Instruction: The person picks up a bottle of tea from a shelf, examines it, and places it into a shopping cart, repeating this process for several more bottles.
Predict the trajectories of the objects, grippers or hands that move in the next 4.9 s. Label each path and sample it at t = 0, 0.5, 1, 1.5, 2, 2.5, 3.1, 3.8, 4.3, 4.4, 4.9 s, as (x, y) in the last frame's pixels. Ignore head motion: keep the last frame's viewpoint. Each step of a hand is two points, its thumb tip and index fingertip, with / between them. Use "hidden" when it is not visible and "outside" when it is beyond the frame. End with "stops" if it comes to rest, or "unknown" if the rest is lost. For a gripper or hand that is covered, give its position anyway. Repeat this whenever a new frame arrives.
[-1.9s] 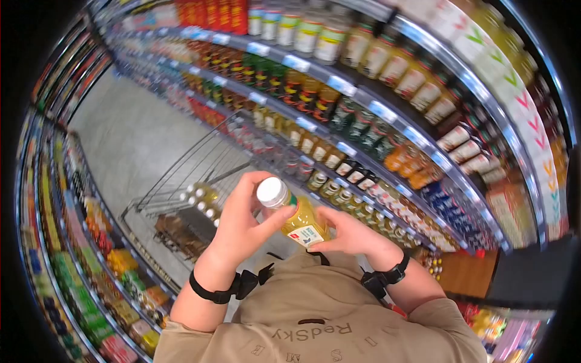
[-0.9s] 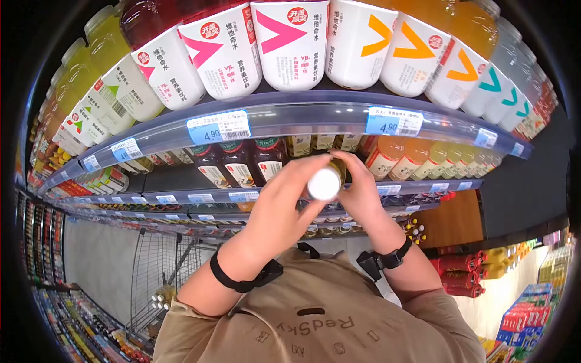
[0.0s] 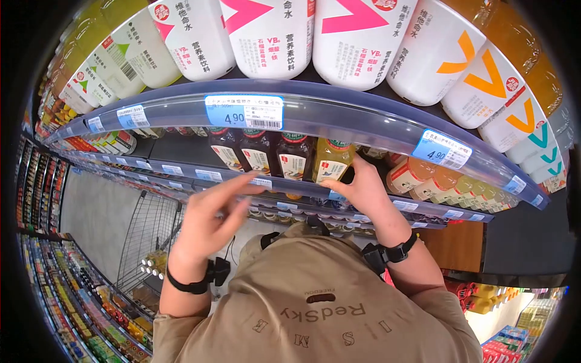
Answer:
yellow tea bottle with white cap: (154, 262) (154, 262) (154, 262) (154, 262) (154, 262) (154, 259) (155, 256) (118, 283) (118, 316) (117, 320) (130, 312)
left hand: (244, 201)/(252, 172) (149, 229)/(148, 212) (117, 297)/(113, 286) (128, 332)/(124, 327) (137, 292)/(136, 291) (150, 262)/(148, 264) (151, 258)/(148, 258) (111, 286)/(109, 282) (112, 316)/(108, 303) (113, 321)/(106, 305) (135, 325)/(122, 296)
right hand: (323, 185)/(335, 154) (345, 183)/(362, 156) (222, 240)/(221, 237) (147, 273)/(146, 269) (139, 256)/(143, 258) (158, 253)/(169, 260) (161, 250)/(161, 258) (125, 275)/(133, 284) (134, 323)/(139, 319) (138, 333)/(139, 325) (151, 331)/(146, 310)

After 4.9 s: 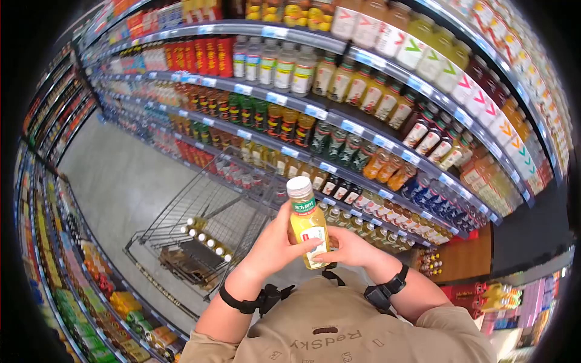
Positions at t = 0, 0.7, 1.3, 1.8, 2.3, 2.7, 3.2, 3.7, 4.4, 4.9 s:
yellow tea bottle with white cap: (309, 225) (460, 194) (471, 165) (459, 161) stops
left hand: (317, 241)/(300, 203) (461, 205)/(469, 183) (468, 172)/(476, 153) (459, 166)/(467, 146) (412, 161)/(413, 144) (335, 181)/(332, 161) (210, 250)/(200, 234) (185, 271)/(175, 265) (187, 223)/(182, 225) (197, 218)/(191, 222)
right hand: (314, 261)/(305, 235) (448, 205)/(455, 184) (461, 177)/(466, 163) (455, 171)/(458, 160) (454, 169)/(456, 160) (458, 173)/(464, 169) (359, 177)/(358, 171) (241, 146)/(236, 142) (189, 209)/(186, 207) (203, 222)/(193, 218)

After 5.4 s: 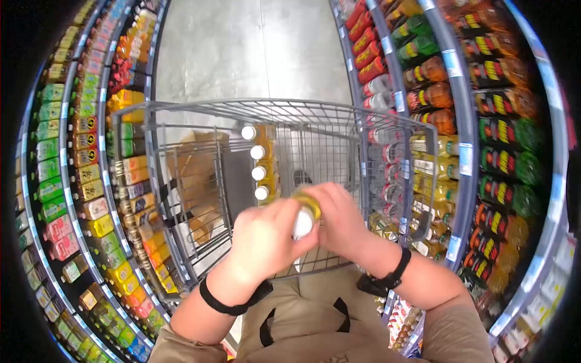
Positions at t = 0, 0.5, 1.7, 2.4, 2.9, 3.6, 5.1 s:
yellow tea bottle with white cap: (304, 214) outside outside outside stops
left hand: (312, 229)/(299, 209) outside outside outside outside outside outside
right hand: (309, 223)/(307, 191) outside outside outside outside outside outside

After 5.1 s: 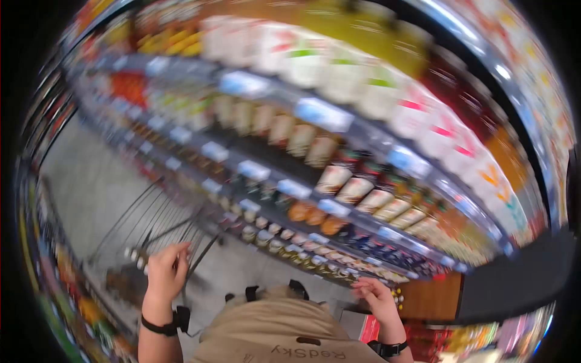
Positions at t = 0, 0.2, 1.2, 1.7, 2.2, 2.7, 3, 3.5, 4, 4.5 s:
pale yellow tea bottle with white cap: hidden (160, 280) (160, 280) (164, 284) (153, 281) (140, 263) (154, 244) (228, 212) (213, 136) (219, 116)
left hand: (182, 252)/(187, 245) (112, 288)/(111, 281) (134, 281)/(134, 282) (164, 281)/(166, 289) (153, 286)/(154, 294) (132, 267)/(134, 268) (144, 242)/(144, 238) (216, 223)/(214, 191) (200, 159)/(202, 119) (198, 141)/(205, 110)
right hand: (362, 290)/(357, 282) (287, 269)/(281, 261) (152, 255)/(150, 255) (168, 281)/(164, 282) (163, 279)/(152, 279) (150, 267)/(143, 262) (167, 259)/(161, 243) (230, 238)/(234, 212) (209, 150)/(219, 120) (212, 134)/(229, 113)

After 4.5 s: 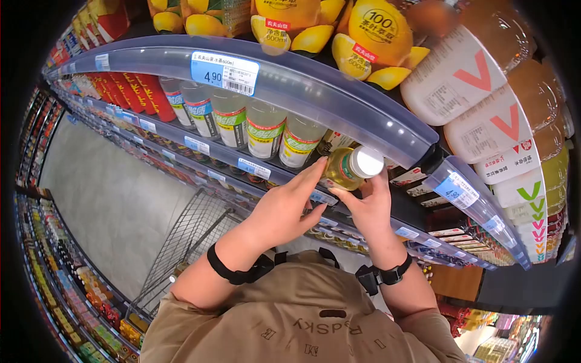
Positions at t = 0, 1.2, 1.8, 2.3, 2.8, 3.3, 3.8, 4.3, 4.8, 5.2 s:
pale yellow tea bottle with white cap: (350, 168) (337, 161) stops
pale yellow tea bottle with white cap: (216, 296) (216, 296) (216, 296) (216, 296) (216, 296) (216, 296) (221, 294) (217, 294) (192, 321) (218, 354)
left hand: (320, 209)/(324, 157) (200, 288)/(192, 270) outside outside outside (199, 316)/(201, 316) (219, 295)/(219, 300) (210, 300)/(211, 301) (173, 323)/(172, 322) (198, 348)/(194, 342)
right hand: (332, 189)/(353, 155) (364, 219)/(376, 187) (370, 285)/(366, 276) (355, 292)/(349, 285) (247, 323)/(238, 317) (200, 292)/(203, 291) (218, 286)/(226, 290) (220, 284)/(223, 287) (205, 306)/(211, 310) (245, 361)/(231, 343)

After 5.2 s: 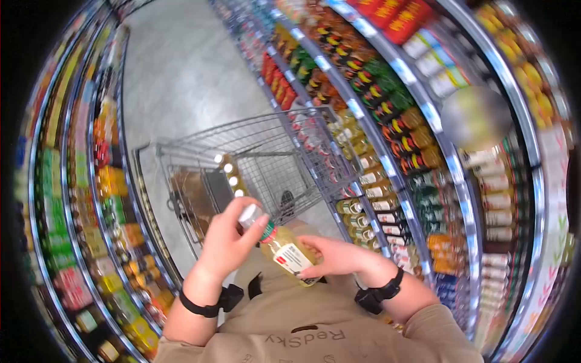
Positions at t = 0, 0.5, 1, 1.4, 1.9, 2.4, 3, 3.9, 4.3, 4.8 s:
pale yellow tea bottle with white cap: (283, 247) (440, 275) (492, 279) (509, 229) (495, 183) (493, 176) (497, 172) stops
left hand: (264, 221)/(260, 211) (435, 289)/(461, 248) (468, 281)/(493, 279) (488, 235)/(511, 211) (482, 170)/(493, 163) (470, 146)/(477, 140) (444, 138)/(451, 135) (367, 235)/(376, 222) (247, 347)/(240, 335) (197, 352)/(188, 341)
right hand: (299, 279)/(290, 249) (402, 292)/(418, 264) (474, 273)/(493, 260) (487, 221)/(505, 209) (475, 191)/(486, 183) (474, 184)/(482, 181) (476, 181)/(482, 180) (457, 262)/(462, 257) (440, 278)/(442, 275) (417, 265)/(416, 258)

